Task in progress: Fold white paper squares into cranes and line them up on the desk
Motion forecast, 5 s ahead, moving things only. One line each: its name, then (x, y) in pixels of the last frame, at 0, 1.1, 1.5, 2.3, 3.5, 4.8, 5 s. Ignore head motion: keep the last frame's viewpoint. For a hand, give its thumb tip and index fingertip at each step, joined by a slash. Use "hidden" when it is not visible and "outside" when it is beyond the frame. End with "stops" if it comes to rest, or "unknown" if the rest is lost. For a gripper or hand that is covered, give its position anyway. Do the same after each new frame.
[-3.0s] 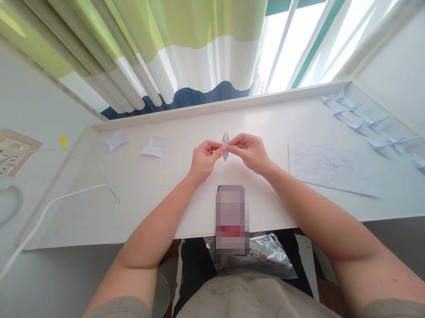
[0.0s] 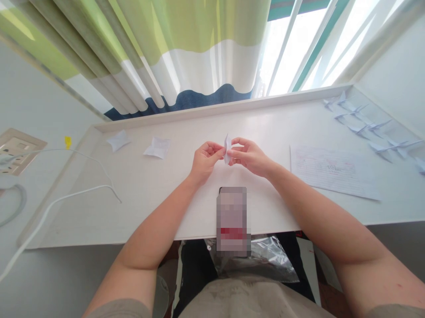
left hand: (229, 149)/(221, 151) (227, 149)/(227, 150) (231, 152)/(228, 150) (231, 151)/(226, 153) (233, 161)/(233, 161) (234, 154)/(234, 158) (231, 149)/(230, 154)
right hand: (227, 152)/(229, 148) (232, 144)/(230, 146) (230, 143)/(229, 150) (227, 151)/(230, 153) (232, 151)/(234, 149) (230, 147)/(233, 141) (227, 149)/(233, 148)

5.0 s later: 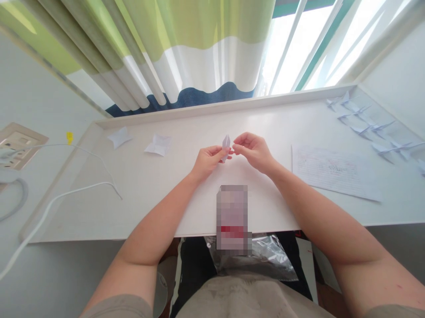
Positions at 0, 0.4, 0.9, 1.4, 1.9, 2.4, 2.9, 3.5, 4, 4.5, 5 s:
left hand: (232, 147)/(231, 152) (231, 148)/(235, 153) (231, 146)/(234, 146) (230, 147)/(226, 148) (232, 148)/(226, 150) (230, 147)/(223, 145) (231, 146)/(223, 145) (233, 147)/(225, 147) (232, 150)/(226, 150) (231, 147)/(226, 149) (231, 146)/(223, 148)

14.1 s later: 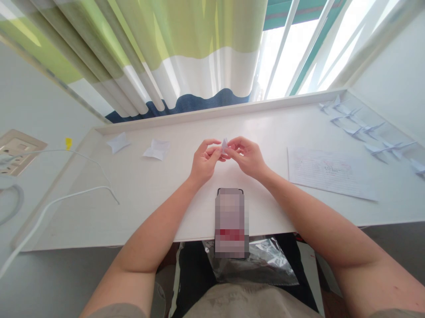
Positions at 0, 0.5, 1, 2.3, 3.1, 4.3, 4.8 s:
left hand: (225, 148)/(220, 145) (227, 149)/(224, 153) (225, 146)/(221, 151) (224, 146)/(222, 146) (225, 147)/(218, 142) (227, 150)/(224, 147) (225, 149)/(222, 149)

